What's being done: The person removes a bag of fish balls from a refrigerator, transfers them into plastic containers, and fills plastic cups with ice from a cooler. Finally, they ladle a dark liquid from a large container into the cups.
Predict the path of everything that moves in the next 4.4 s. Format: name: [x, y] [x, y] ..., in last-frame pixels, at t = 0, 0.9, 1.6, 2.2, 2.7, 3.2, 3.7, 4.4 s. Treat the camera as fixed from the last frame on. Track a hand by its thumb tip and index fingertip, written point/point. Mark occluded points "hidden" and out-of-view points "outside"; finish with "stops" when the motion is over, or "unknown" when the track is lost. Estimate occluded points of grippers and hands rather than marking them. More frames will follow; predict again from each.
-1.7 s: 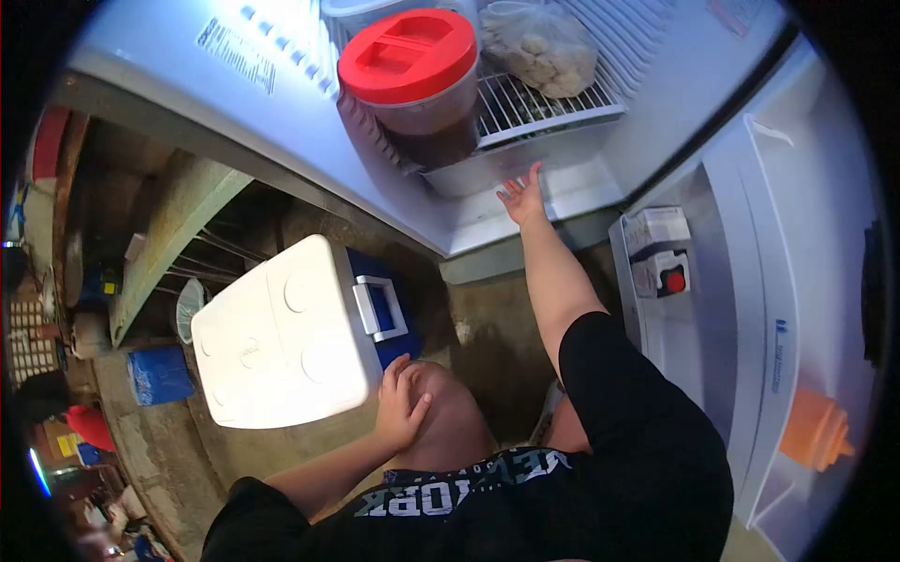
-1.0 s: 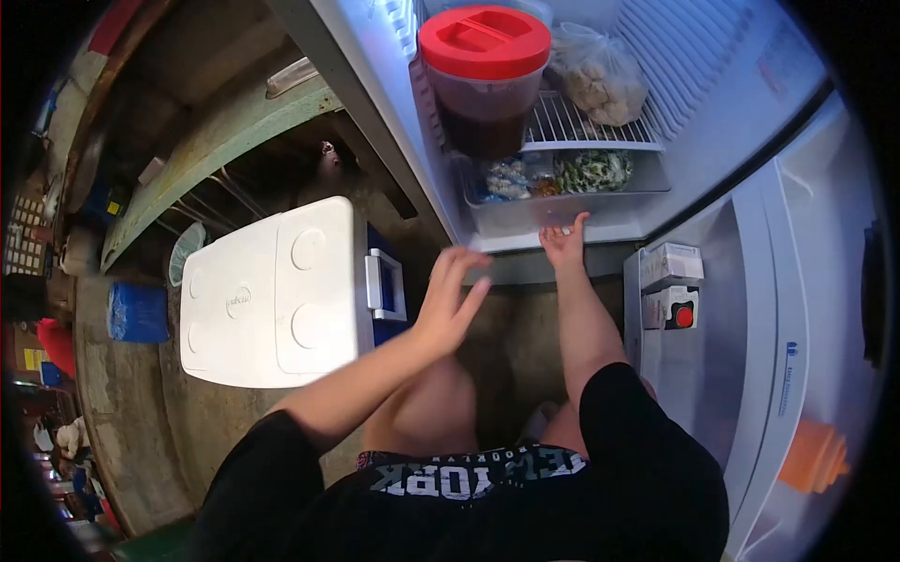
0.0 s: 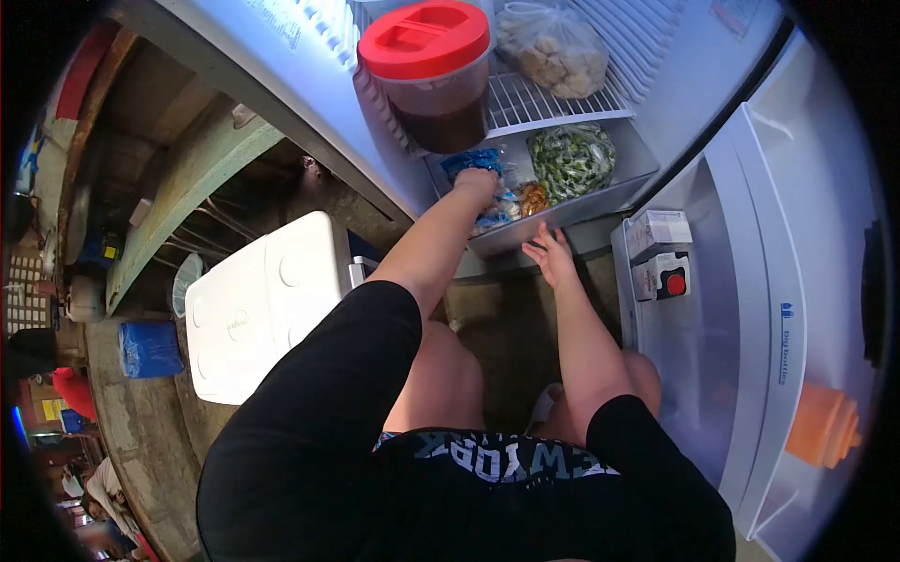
clear plastic refrigerator drawer: [551, 201] [568, 181] [518, 153] hidden hidden hidden hidden hidden
refrigerator door: [752, 316] [752, 316] [752, 316] [752, 316] [854, 333] hidden hidden hidden
clear and blue bag of fish balls: [489, 204] [447, 186] [391, 327] outside hidden hidden hidden hidden
clear and blue bag of fish balls: hidden [465, 207] [416, 342] [397, 488] hidden hidden hidden hidden
left hand: [491, 204]/[489, 181] [392, 220]/[382, 215] [356, 357]/[345, 354] [256, 488]/[264, 461] unknown
right hand: [542, 224]/[553, 226] [518, 207]/[537, 211] [507, 164]/[538, 173] [572, 464]/[577, 430] unknown

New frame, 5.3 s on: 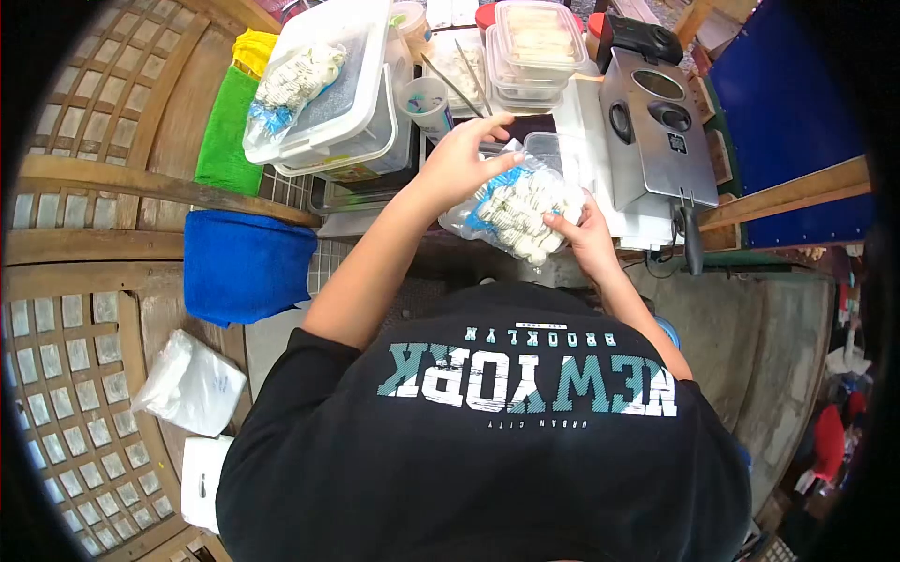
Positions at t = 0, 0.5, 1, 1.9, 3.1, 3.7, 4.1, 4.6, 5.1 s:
clear and blue bag of fish balls: [516, 208] [522, 204] [527, 196] [497, 191] [499, 221] [507, 213] [503, 207] stops
left hand: [508, 150]/[505, 128] [495, 128]/[490, 137] [450, 148]/[453, 136] [492, 197]/[500, 190] [494, 196]/[490, 196] [508, 187]/[495, 199] [499, 182]/[484, 176] [333, 79]/[323, 68] [327, 82]/[317, 76]
right hand: [547, 217]/[557, 189] [553, 218]/[563, 184] [558, 207]/[563, 173] [526, 232]/[537, 188] [504, 214]/[507, 210] [513, 204]/[514, 203] [520, 193]/[523, 192] [535, 192]/[537, 193] [540, 190]/[543, 192]

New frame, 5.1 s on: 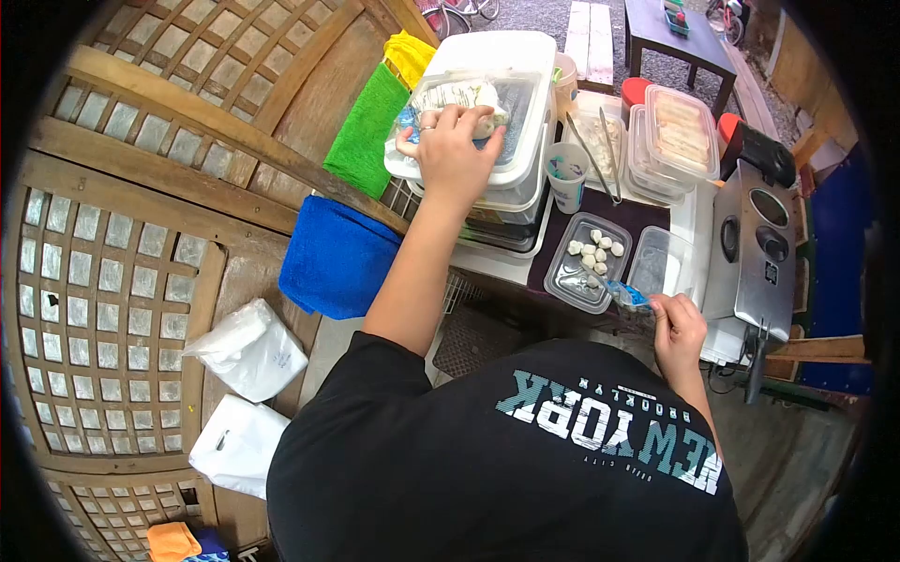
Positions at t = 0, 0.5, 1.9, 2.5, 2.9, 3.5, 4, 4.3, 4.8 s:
clear and blue bag of fish balls: [624, 302] [624, 304] [624, 324] [638, 303] [653, 305] [661, 305] [682, 304] [677, 299] [666, 299]
left hand: [497, 130]/[490, 120] [485, 126]/[484, 122] [634, 302]/[626, 294] [627, 265]/[617, 267] [635, 252]/[620, 263] [619, 217]/[610, 230] [629, 256]/[630, 252] [644, 286]/[648, 256] [655, 296]/[656, 266]
right hand: [656, 302]/[658, 304] [654, 304]/[655, 305] [641, 307]/[644, 305] [664, 304]/[663, 302] [677, 305]/[676, 303] [697, 305]/[695, 306] [722, 302]/[714, 303] [717, 288]/[706, 286] [703, 279]/[687, 273]

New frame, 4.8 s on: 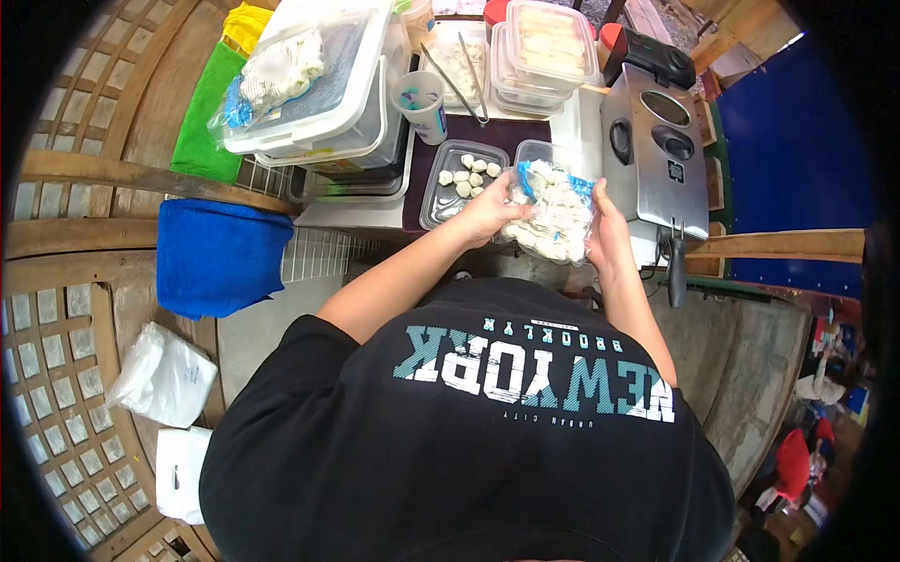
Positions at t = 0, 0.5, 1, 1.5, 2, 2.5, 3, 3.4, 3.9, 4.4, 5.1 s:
clear and blue bag of fish balls: [553, 212] [549, 209] [553, 204] [556, 204] [553, 201] [556, 199] [555, 195] [564, 201] [552, 199] [560, 201] [578, 200]
left hand: [538, 211]/[535, 179] [542, 205]/[535, 189] [543, 191]/[541, 191] [547, 189]/[543, 197] [540, 187]/[534, 200] [547, 189]/[536, 196] [547, 188]/[545, 201] [549, 199]/[560, 206] [544, 202]/[555, 209] [554, 205]/[569, 211] [565, 236]/[575, 241]
right hand: [593, 184]/[572, 181] [558, 216]/[578, 199] [566, 196]/[570, 202] [560, 191]/[557, 196] [559, 195]/[558, 193] [563, 208]/[565, 202] [574, 194]/[572, 193] [579, 199]/[590, 189] [569, 195]/[577, 192] [563, 208]/[599, 172] [598, 189]/[600, 161]

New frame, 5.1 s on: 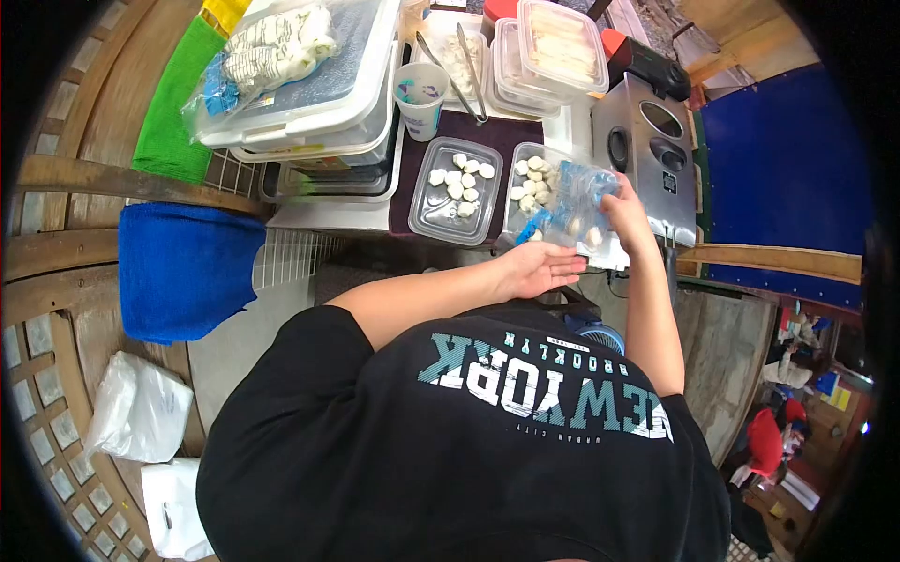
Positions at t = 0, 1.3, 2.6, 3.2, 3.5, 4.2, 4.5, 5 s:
clear and blue bag of fish balls: [579, 208] [570, 195] [535, 226] [478, 219] [475, 249] [450, 266] [415, 272] [280, 276]
left hand: [569, 245]/[577, 249] [573, 230]/[581, 235] [507, 231]/[500, 204] [471, 246]/[437, 203] [400, 214]/[451, 200] [436, 259]/[428, 244] [384, 227]/[394, 210] [246, 241]/[243, 218]
right hand: [601, 199]/[602, 170] [594, 218]/[602, 208] [546, 235]/[568, 202] [496, 213]/[501, 199] [486, 234]/[488, 216] [464, 241]/[468, 226] [422, 251]/[424, 244] [271, 209]/[233, 179]

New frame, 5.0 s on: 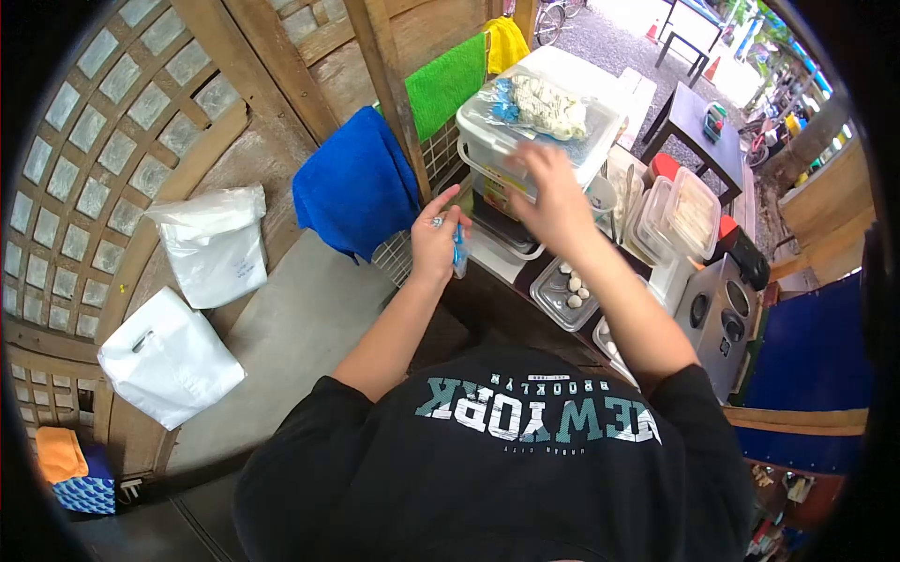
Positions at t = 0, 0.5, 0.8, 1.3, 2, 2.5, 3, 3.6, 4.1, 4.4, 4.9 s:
clear and blue bag of fish balls: [458, 246] [429, 185] [523, 198] [690, 243] [718, 278] [668, 327] [603, 309] hidden hidden hidden hidden
clear and blue bag of fish balls: [539, 107] [548, 97] [640, 162] [647, 323] [661, 318] [641, 346] [594, 337] [599, 330] [648, 343] [635, 340] [635, 336]
left hand: [459, 204]/[459, 190] [462, 173]/[462, 156] [573, 132]/[611, 101] [675, 282]/[686, 273] [722, 315]/[709, 300] [679, 338]/[674, 328] [624, 310]/[610, 315] [614, 264]/[598, 265] [604, 299]/[599, 290] [627, 347]/[609, 335] [641, 321]/[624, 333]
right hand: [517, 196]/[515, 160] [567, 104]/[571, 98] [688, 133]/[677, 128] [673, 261]/[655, 260] [708, 328]/[705, 323] [664, 343]/[666, 335] [621, 346]/[628, 349] [638, 335]/[642, 336] [703, 333]/[693, 334] [684, 324]/[674, 322] [652, 350]/[655, 342]

